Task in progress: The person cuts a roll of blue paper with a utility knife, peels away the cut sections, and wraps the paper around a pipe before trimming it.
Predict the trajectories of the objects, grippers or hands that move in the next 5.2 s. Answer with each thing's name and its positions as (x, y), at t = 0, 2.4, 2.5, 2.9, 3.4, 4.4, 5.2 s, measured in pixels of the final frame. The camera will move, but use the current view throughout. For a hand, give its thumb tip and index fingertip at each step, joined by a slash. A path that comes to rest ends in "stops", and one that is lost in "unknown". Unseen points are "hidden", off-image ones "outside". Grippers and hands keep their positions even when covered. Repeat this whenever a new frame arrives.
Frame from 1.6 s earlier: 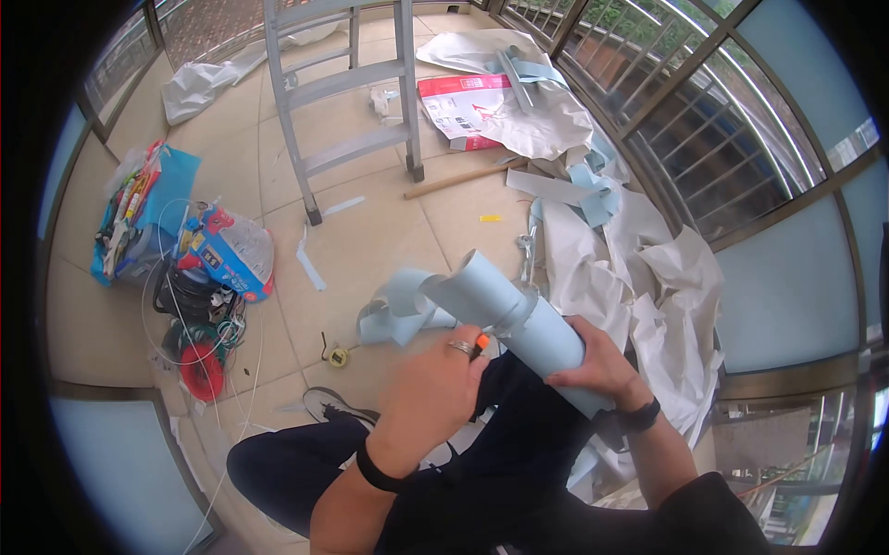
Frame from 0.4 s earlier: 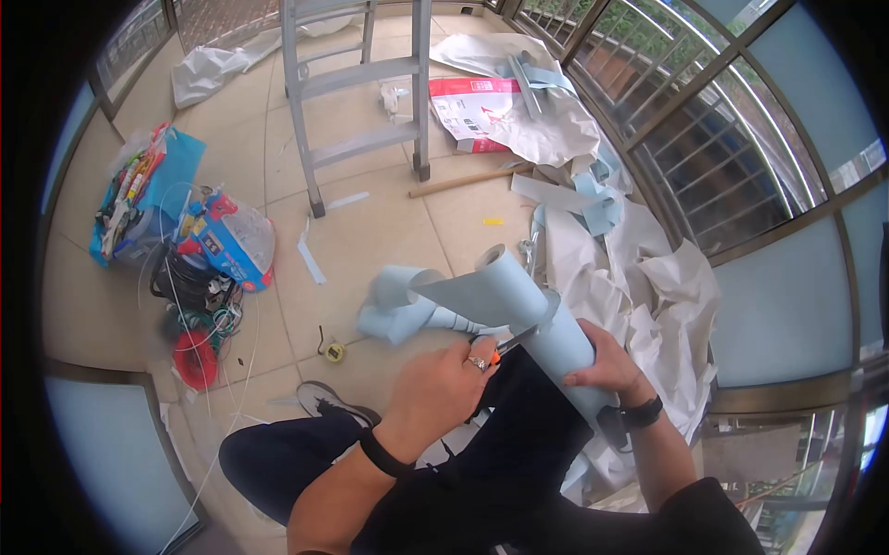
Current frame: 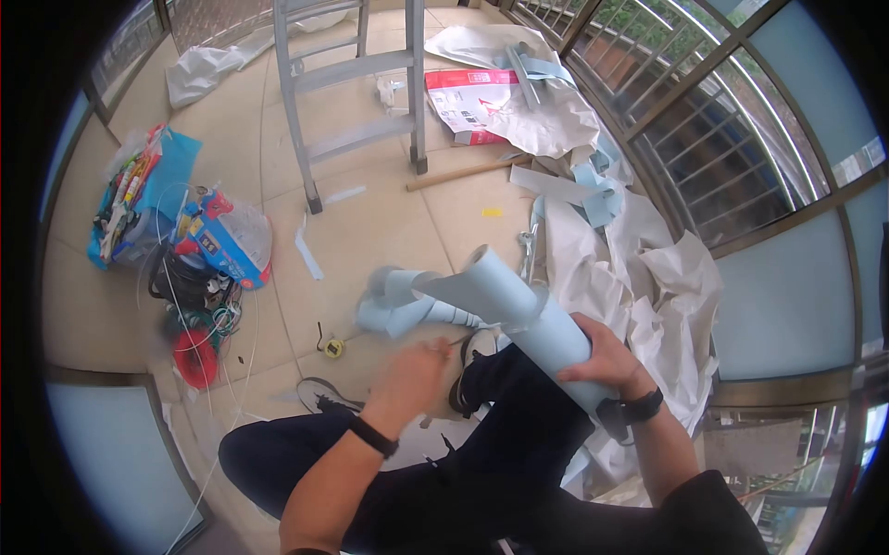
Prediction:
orange and black utility knife: (444, 351) hidden hidden (424, 297) (429, 283) (437, 284) (491, 356)

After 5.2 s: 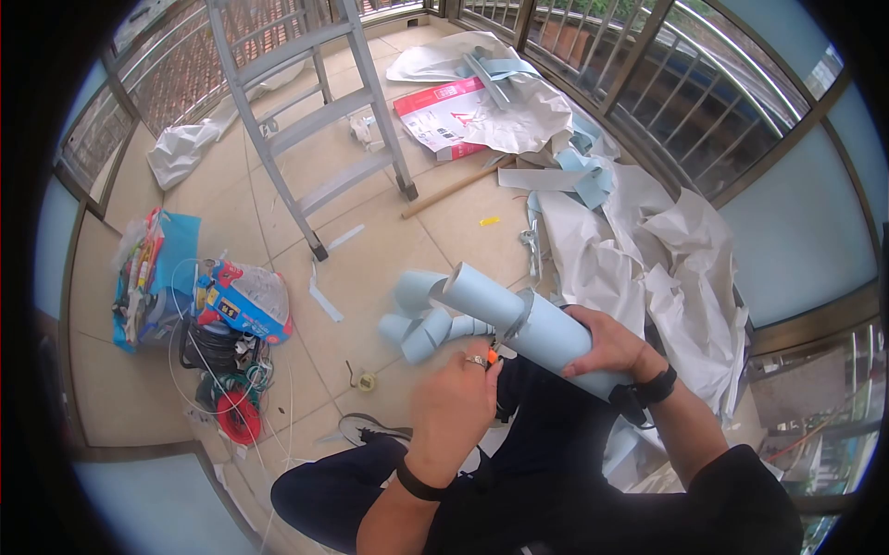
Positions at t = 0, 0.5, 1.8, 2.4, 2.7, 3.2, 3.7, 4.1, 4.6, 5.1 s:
roll of light blue paper: (539, 327) (534, 338) (534, 334) (547, 331) (549, 331) (553, 332) (551, 334) (546, 337) (527, 354) (550, 320)
orange and black utility knife: (490, 359) (475, 385) (476, 372) (457, 380) (485, 371) (456, 378) (467, 358) (421, 346) (420, 298) (401, 299)
left hand: (493, 369)/(482, 350) (477, 392)/(467, 384) (479, 375)/(474, 361) (459, 381)/(449, 364) (487, 377)/(479, 356) (464, 379)/(454, 365) (474, 364)/(467, 353) (440, 352)/(420, 327) (447, 317)/(424, 282) (433, 315)/(414, 282)
right hand: (563, 375)/(554, 324) (562, 378)/(554, 327) (564, 375)/(549, 325) (572, 375)/(550, 323) (574, 375)/(550, 324) (579, 378)/(552, 327) (577, 379)/(550, 326) (573, 379)/(546, 330) (557, 392)/(547, 338) (563, 368)/(569, 303)

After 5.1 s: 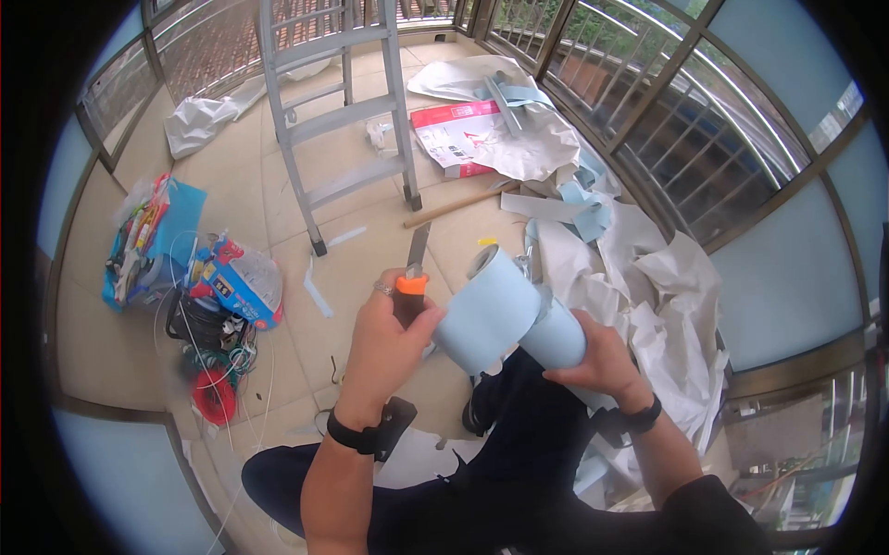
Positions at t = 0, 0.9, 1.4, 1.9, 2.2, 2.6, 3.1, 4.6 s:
roll of light blue paper: (542, 330) (520, 366) (520, 379) (517, 377) (536, 337) (530, 337) (520, 347) (530, 336)
orange and black utility knife: (410, 291) (406, 321) (402, 331) (401, 334) (411, 310) (460, 362) (472, 366) (484, 354)
left hand: (438, 310)/(423, 279) (439, 339)/(414, 313) (441, 355)/(417, 318) (443, 359)/(420, 313) (452, 330)/(423, 285) (459, 370)/(451, 344) (473, 381)/(462, 370) (480, 372)/(472, 359)
right hand: (548, 378)/(559, 320) (518, 392)/(536, 341) (542, 365)/(532, 355) (533, 411)/(508, 371) (537, 379)/(538, 328) (523, 362)/(547, 321) (520, 362)/(534, 329) (523, 365)/(547, 320)

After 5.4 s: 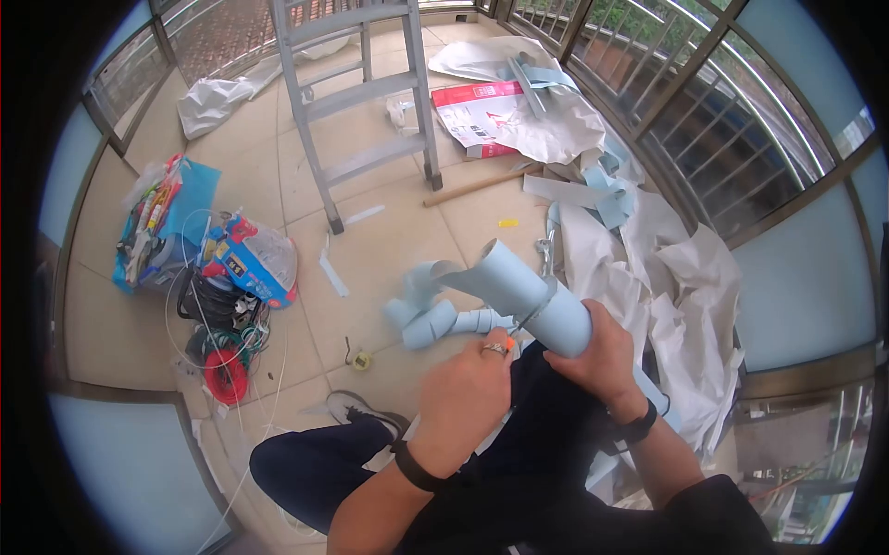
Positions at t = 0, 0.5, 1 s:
orange and black utility knife: (508, 341) (456, 391) (510, 347)
left hand: (503, 361)/(497, 338) (459, 389)/(454, 378) (505, 361)/(505, 337)

